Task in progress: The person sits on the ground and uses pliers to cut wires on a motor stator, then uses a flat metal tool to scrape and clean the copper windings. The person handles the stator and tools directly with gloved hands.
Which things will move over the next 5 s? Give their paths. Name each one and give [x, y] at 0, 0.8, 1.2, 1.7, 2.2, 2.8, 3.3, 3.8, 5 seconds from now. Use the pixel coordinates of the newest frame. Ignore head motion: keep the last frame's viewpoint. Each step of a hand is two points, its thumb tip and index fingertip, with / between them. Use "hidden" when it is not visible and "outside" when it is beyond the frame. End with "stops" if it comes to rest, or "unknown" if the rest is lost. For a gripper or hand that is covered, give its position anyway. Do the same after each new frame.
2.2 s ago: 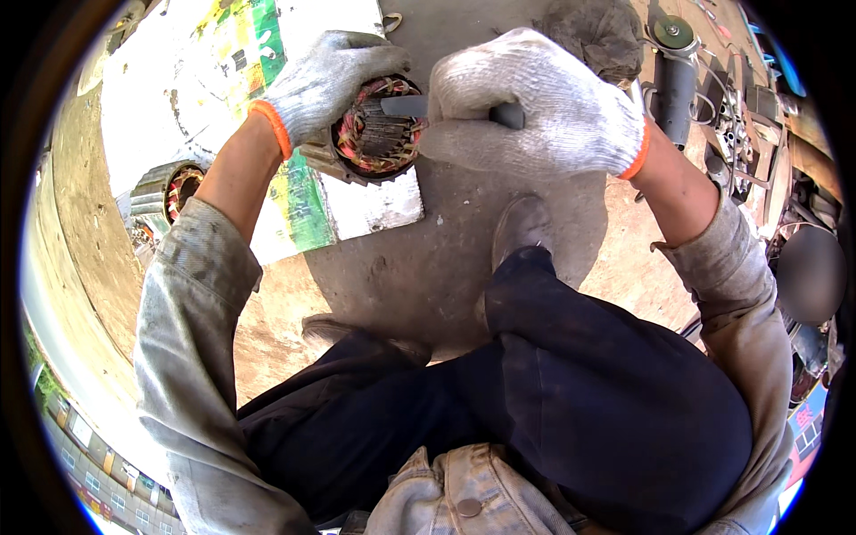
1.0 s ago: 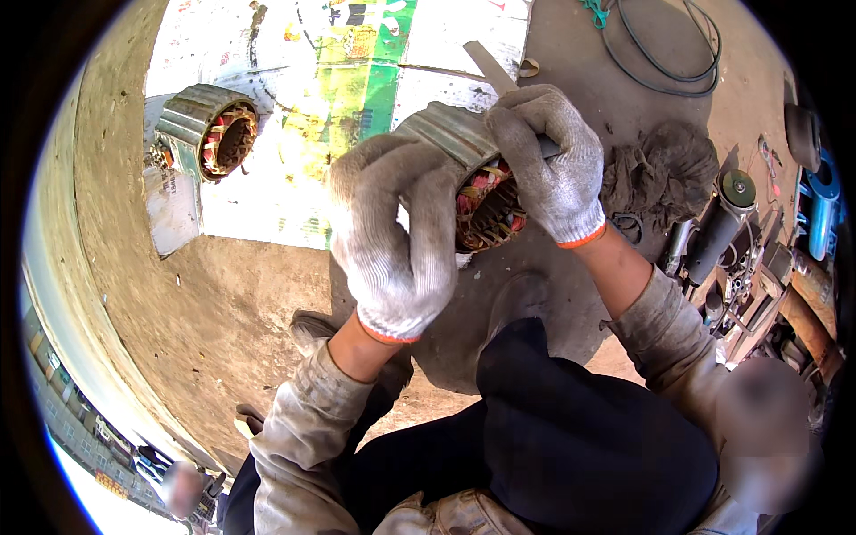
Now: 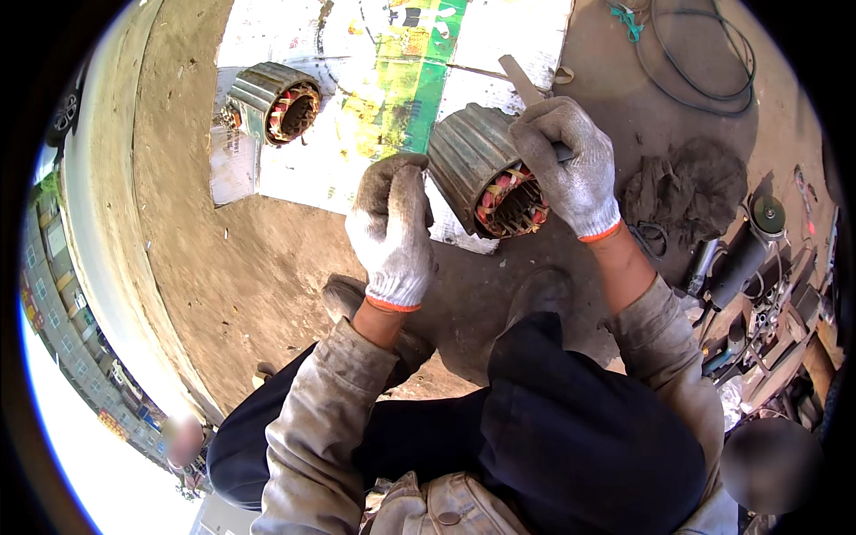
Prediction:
ribbed motor stator with copper windings: [487, 170] [459, 172] [435, 164] [422, 136] [431, 139] stops
flat metal scraper blade: [535, 103] [516, 113] [479, 106] [552, 79] [495, 177] [439, 161] [440, 157] [444, 160] [435, 163]
left hand: [418, 173]/[426, 163] [411, 110]/[417, 105] [446, 147]/[410, 109] [422, 128]/[408, 76] [408, 114]/[417, 93] [416, 121]/[425, 96] [398, 102]/[408, 81] [386, 89]/[399, 76] [380, 91]/[394, 83]
right hand: [508, 134]/[529, 136] [494, 111]/[506, 126] [449, 111]/[468, 126] [590, 102]/[576, 106] [506, 218]/[537, 231] [422, 189]/[444, 197] [426, 187]/[443, 192] [429, 203]/[455, 200] [412, 201]/[426, 189]

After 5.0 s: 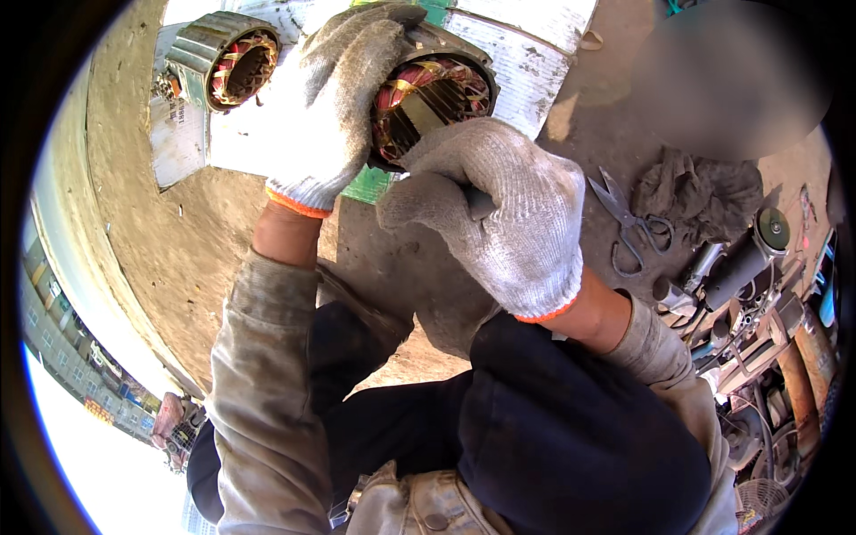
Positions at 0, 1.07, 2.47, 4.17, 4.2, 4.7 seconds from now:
flat metal scraper blade: [435, 134] [428, 122] [478, 153] [469, 127] [455, 122] [499, 127]
left hand: [363, 33]/[383, 23] [357, 39]/[378, 12] [372, 34]/[380, 17] [400, 58]/[383, 20] [398, 59]/[382, 20] [391, 59]/[380, 17]
right hand: [401, 182]/[420, 168] [405, 165]/[412, 158] [468, 202]/[479, 202] [458, 144]/[502, 169] [451, 145]/[496, 168] [520, 157]/[537, 162]

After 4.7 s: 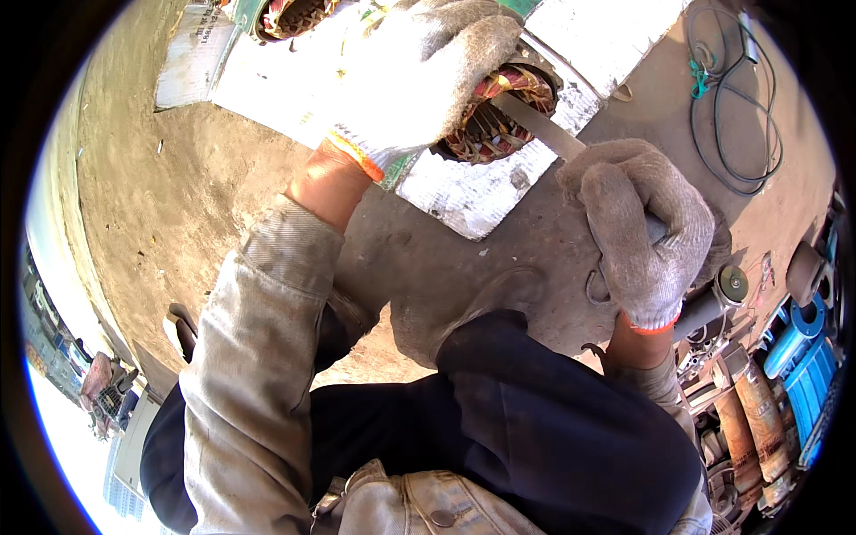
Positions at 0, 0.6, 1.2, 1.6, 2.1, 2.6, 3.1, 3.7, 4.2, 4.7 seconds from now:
ribbed motor stator with copper windings: [498, 104] [505, 108] [501, 110] [494, 99] [493, 89] [492, 84] [498, 97] [499, 106] [502, 108] [501, 96]
flat metal scraper blade: [562, 143] [571, 172] [559, 167] [557, 168] [509, 113] [503, 110] [578, 186] [535, 193] [522, 177] [502, 133]
left hand: [480, 49]/[491, 10] [500, 48]/[500, 22] [491, 51]/[496, 19] [484, 35]/[490, 0] [479, 40]/outside [468, 32]/[472, 5] [481, 39]/[491, 2] [498, 39]/[493, 19] [496, 46]/[497, 15] [481, 39]/[489, 8]
right hand: [575, 173]/[584, 182] [588, 207]/[617, 224] [583, 200]/[603, 213] [557, 196]/[574, 211] [486, 140]/[518, 159] [481, 141]/[510, 163] [570, 236]/[600, 259] [493, 314]/[528, 252] [471, 248]/[500, 213] [460, 197]/[487, 175]

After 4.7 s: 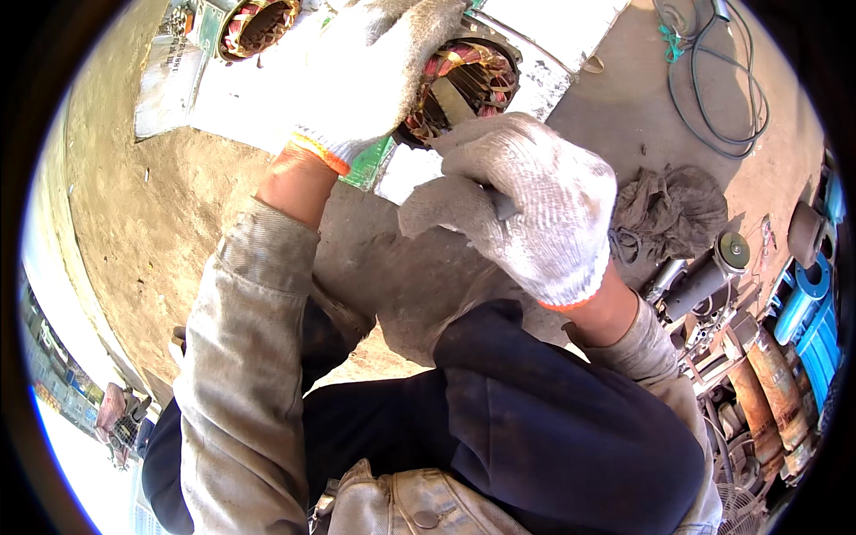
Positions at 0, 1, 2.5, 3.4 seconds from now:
flat metal scraper blade: [461, 118] [488, 138] [471, 107] [504, 164]
right hand: [428, 188]/[452, 162] [458, 169]/[476, 182] [441, 127]/[484, 155] [489, 208]/[500, 214]

